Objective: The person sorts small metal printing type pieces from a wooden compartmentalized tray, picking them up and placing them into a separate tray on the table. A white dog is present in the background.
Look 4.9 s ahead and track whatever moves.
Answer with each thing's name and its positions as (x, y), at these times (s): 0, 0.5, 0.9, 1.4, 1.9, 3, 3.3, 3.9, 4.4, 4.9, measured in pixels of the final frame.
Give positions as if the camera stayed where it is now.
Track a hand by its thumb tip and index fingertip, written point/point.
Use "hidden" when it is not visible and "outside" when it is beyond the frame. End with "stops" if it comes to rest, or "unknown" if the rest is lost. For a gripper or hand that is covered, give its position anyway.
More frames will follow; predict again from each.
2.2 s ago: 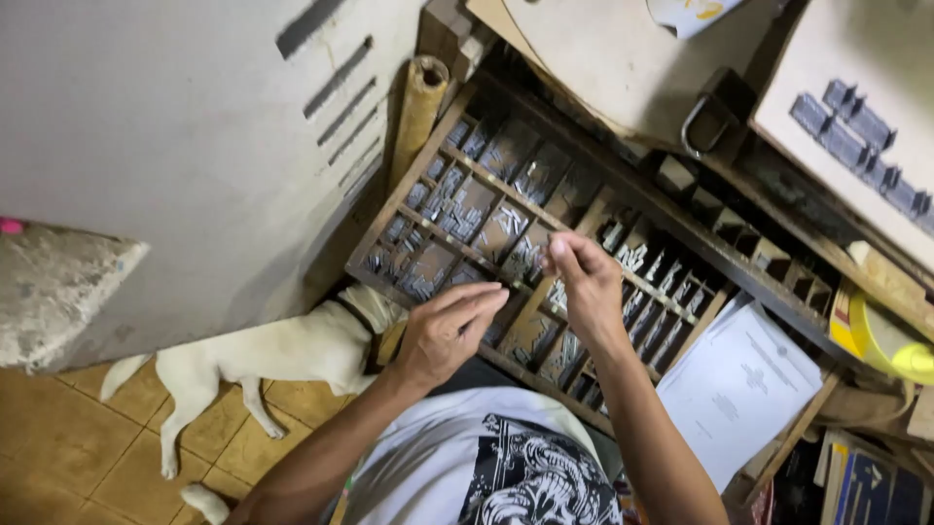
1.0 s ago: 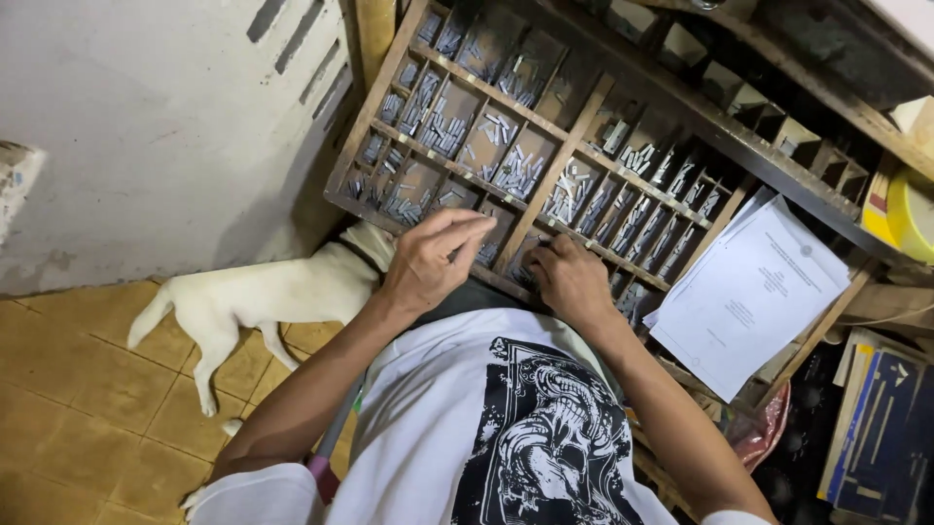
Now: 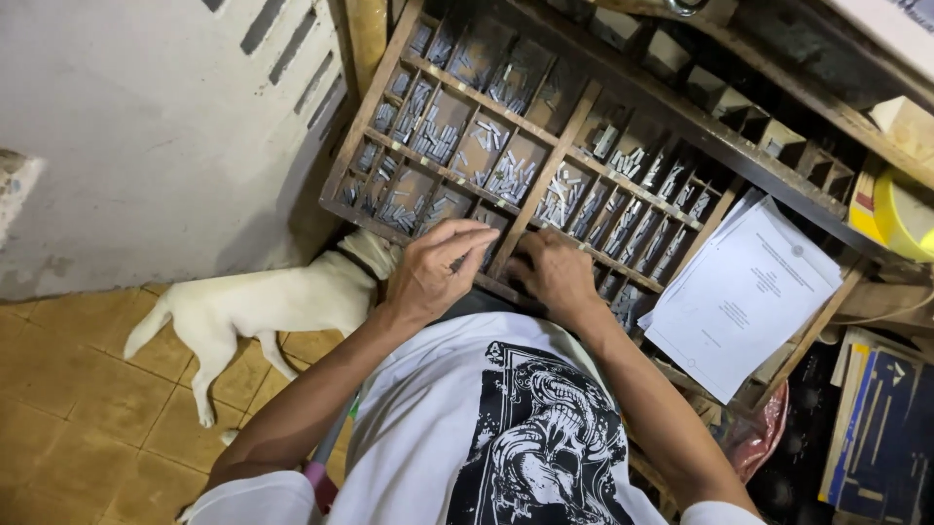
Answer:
small row of metal type pieces: (493, 233) (504, 242) (548, 271) (561, 273) (473, 223) (396, 184) (403, 188) (520, 249) (550, 272) (575, 292)
left hand: (479, 242)/(497, 235) (489, 247)/(509, 237) (541, 279)/(555, 266) (549, 284)/(570, 261) (468, 221)/(484, 206) (401, 186)/(387, 144) (409, 192)/(399, 155) (522, 254)/(529, 235) (564, 297)/(604, 287) (562, 306)/(581, 289)
right hand: (509, 265)/(524, 249) (533, 258)/(534, 251) (593, 274)/(590, 261) (570, 281)/(570, 268) (480, 134)/(481, 133) (454, 56)/(464, 56) (449, 57)/(456, 58) (562, 251)/(561, 232) (574, 285)/(570, 284) (673, 318)/(680, 308)

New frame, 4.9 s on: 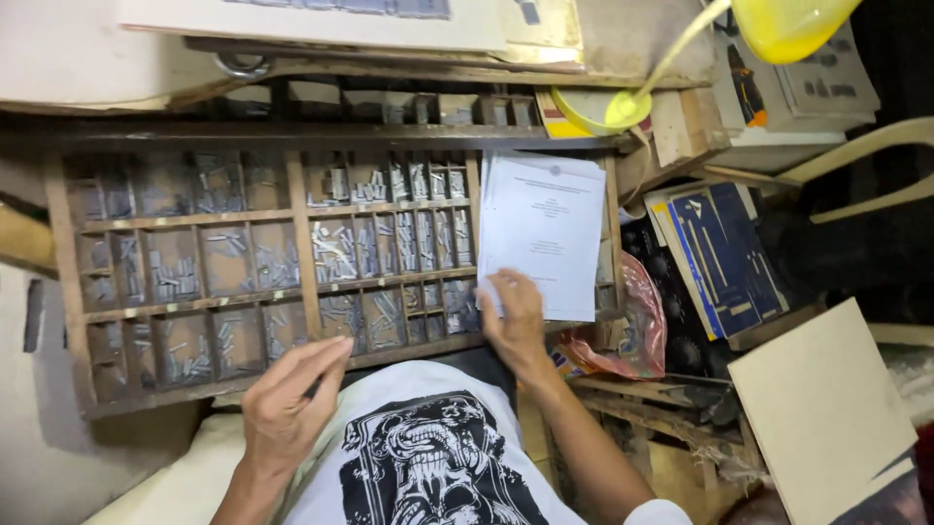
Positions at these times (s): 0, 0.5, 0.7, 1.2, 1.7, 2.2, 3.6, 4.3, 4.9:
small row of metal type pieces: (347, 347) (377, 349) (391, 352) (387, 355) (387, 351) (376, 351) (332, 344) (294, 338) (312, 338)
left hand: (348, 365)/(346, 343) (382, 370)/(373, 347) (394, 371)/(390, 349) (397, 368)/(381, 332) (395, 362)/(378, 329) (386, 360)/(368, 325) (333, 350)/(331, 337) (294, 344)/(292, 331) (313, 338)/(302, 313)
right hand: (482, 294)/(484, 281) (493, 281)/(504, 261) (493, 280)/(504, 261) (495, 279)/(506, 260) (495, 278)/(505, 261) (494, 280)/(505, 262) (356, 235)/(356, 229) (328, 202)/(329, 203) (381, 291)/(373, 279)

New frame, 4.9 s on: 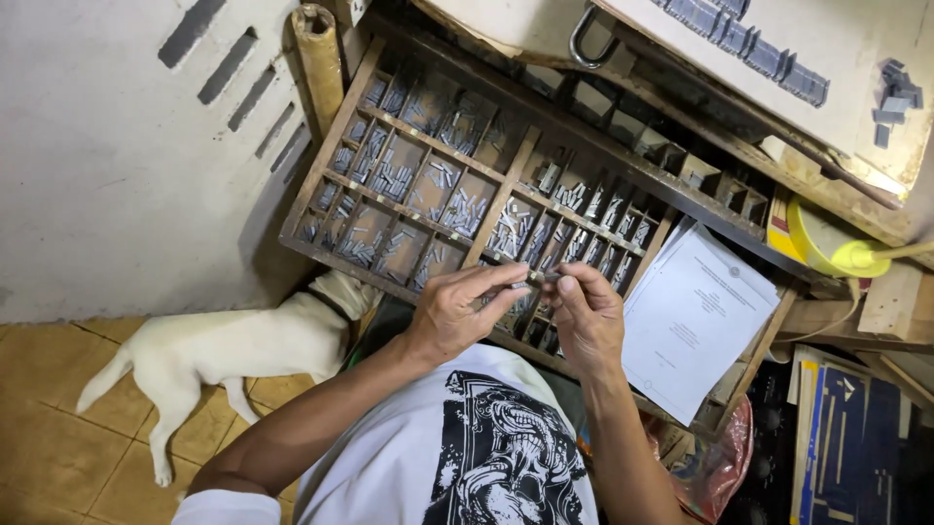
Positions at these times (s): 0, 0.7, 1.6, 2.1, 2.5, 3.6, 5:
small row of metal type pieces: (521, 284) (491, 267) (472, 257) (477, 259) stops
left hand: (519, 285)/(530, 261) (483, 278)/(499, 261) (466, 264)/(477, 251) (469, 261)/(484, 250) (471, 263)/(485, 252) stops
right hand: (564, 281)/(563, 267) (537, 209)/(531, 225) (526, 181)/(536, 172) (554, 151)/(554, 153) (556, 172)/(556, 152) (543, 155)/(540, 151) (548, 159)/(544, 157)

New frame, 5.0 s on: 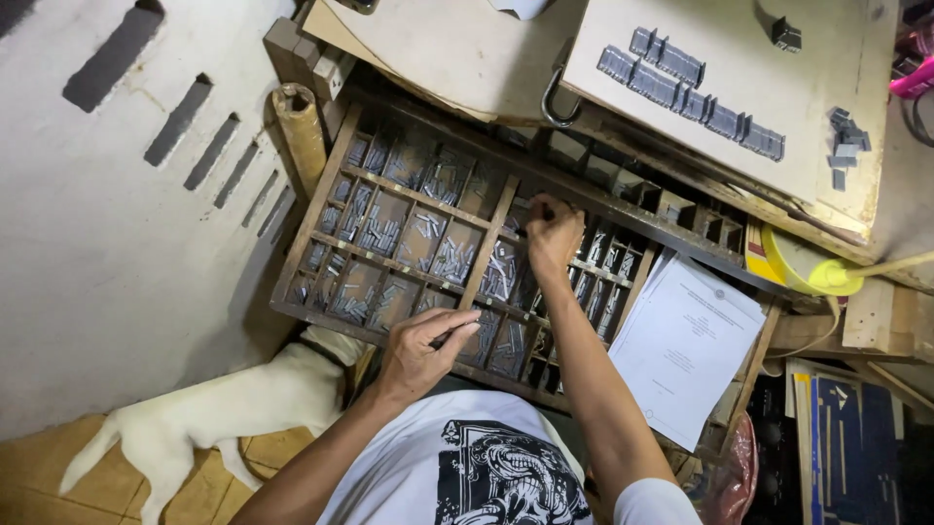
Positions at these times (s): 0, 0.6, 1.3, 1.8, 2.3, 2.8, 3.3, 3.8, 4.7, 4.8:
small row of metal type pieces: (476, 319) (474, 317) (489, 323) (526, 364) (538, 381) (533, 380) (483, 335) (497, 334) (532, 375) (532, 376)
left hand: (473, 321)/(482, 309) (472, 323)/(479, 306) (485, 325)/(494, 311) (525, 368)/(537, 352) (532, 386)/(546, 362) (528, 384)/(543, 363) (480, 345)/(487, 333) (493, 338)/(497, 329) (530, 389)/(535, 365) (532, 391)/(537, 367)
right hand: (531, 206)/(526, 204) (518, 204)/(522, 210) (530, 209)/(530, 206) (542, 376)/(536, 365) (550, 390)/(541, 376) (544, 389)/(535, 376) (524, 376)/(520, 366) (474, 341)/(476, 347) (556, 364)/(550, 352) (557, 364)/(550, 353)

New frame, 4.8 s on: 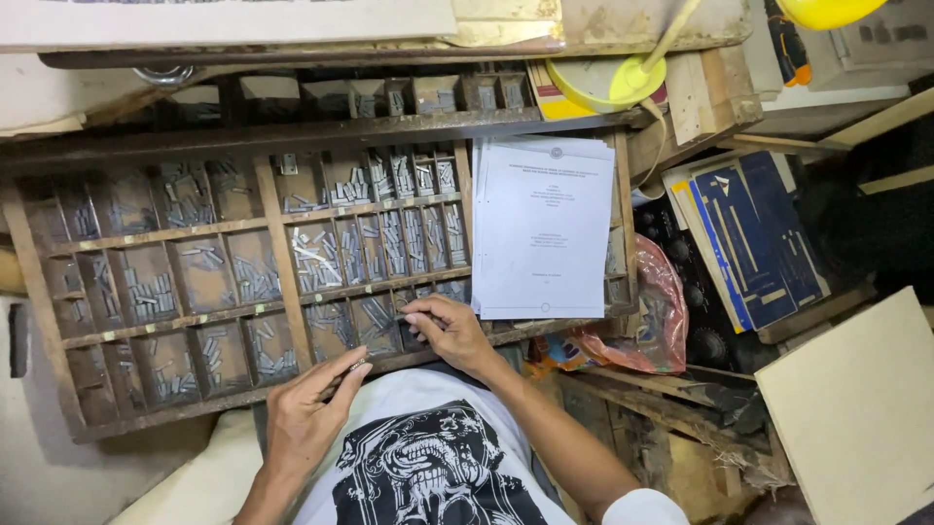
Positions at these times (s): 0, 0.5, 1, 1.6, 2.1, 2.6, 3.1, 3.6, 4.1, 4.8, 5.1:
small row of metal type pieces: (360, 360) (367, 358) (345, 357) (358, 361) (357, 357) (344, 357) (342, 356) (345, 354) (339, 358) stops
single metal type piece: (401, 315) (401, 314) (402, 314) (373, 346) hidden hidden hidden hidden hidden hidden hidden
left hand: (367, 376)/(362, 348) (369, 370)/(366, 352) (352, 362)/(345, 341) (347, 371)/(346, 342) (358, 370)/(356, 334) (336, 365)/(346, 347) (339, 364)/(344, 348) (340, 361)/(346, 346) (336, 364)/(342, 350) (342, 370)/(335, 347) (331, 371)/(317, 351)
right hand: (412, 319)/(401, 311) (413, 315)/(401, 310) (417, 315)/(410, 303) (384, 350)/(378, 342) (372, 346)/(355, 325) (404, 270)/(405, 269) (404, 272)/(407, 268) (399, 272)/(401, 264) (403, 271)/(404, 263) (386, 333)/(386, 319) (347, 363)/(341, 360)

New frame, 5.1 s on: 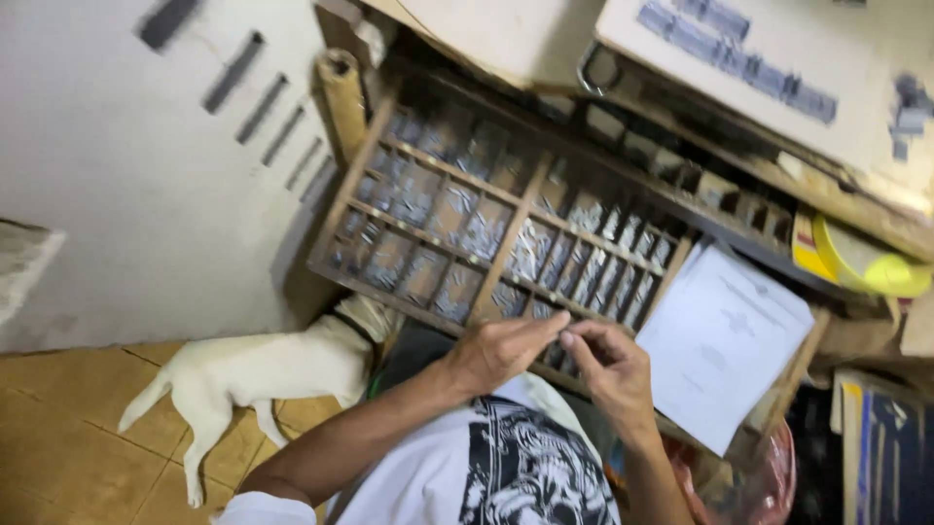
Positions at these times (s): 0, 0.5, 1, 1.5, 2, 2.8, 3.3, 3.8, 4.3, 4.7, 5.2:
small row of metal type pieces: (560, 330) (459, 299) (428, 300) (443, 297) (450, 264) (529, 317) (507, 309) (463, 305) (429, 294) (441, 312) (463, 320)
left hand: (553, 334)/(565, 314) (450, 305)/(466, 291) (423, 307)/(433, 293) (441, 305)/(451, 293) (447, 274)/(454, 259) (538, 312)/(544, 286) (508, 317)/(518, 294) (459, 308)/(465, 295) (428, 300)/(432, 286) (440, 319)/(446, 307) (461, 326)/(467, 312)
right hand: (567, 337)/(561, 332) (492, 218)/(492, 222) (489, 157)/(489, 151) (476, 168)/(475, 163) (507, 206)/(512, 197) (545, 316)/(531, 309) (534, 317)/(522, 317) (482, 307)/(470, 312) (528, 312)/(529, 306) (501, 332)/(505, 329) (527, 323)/(524, 314)

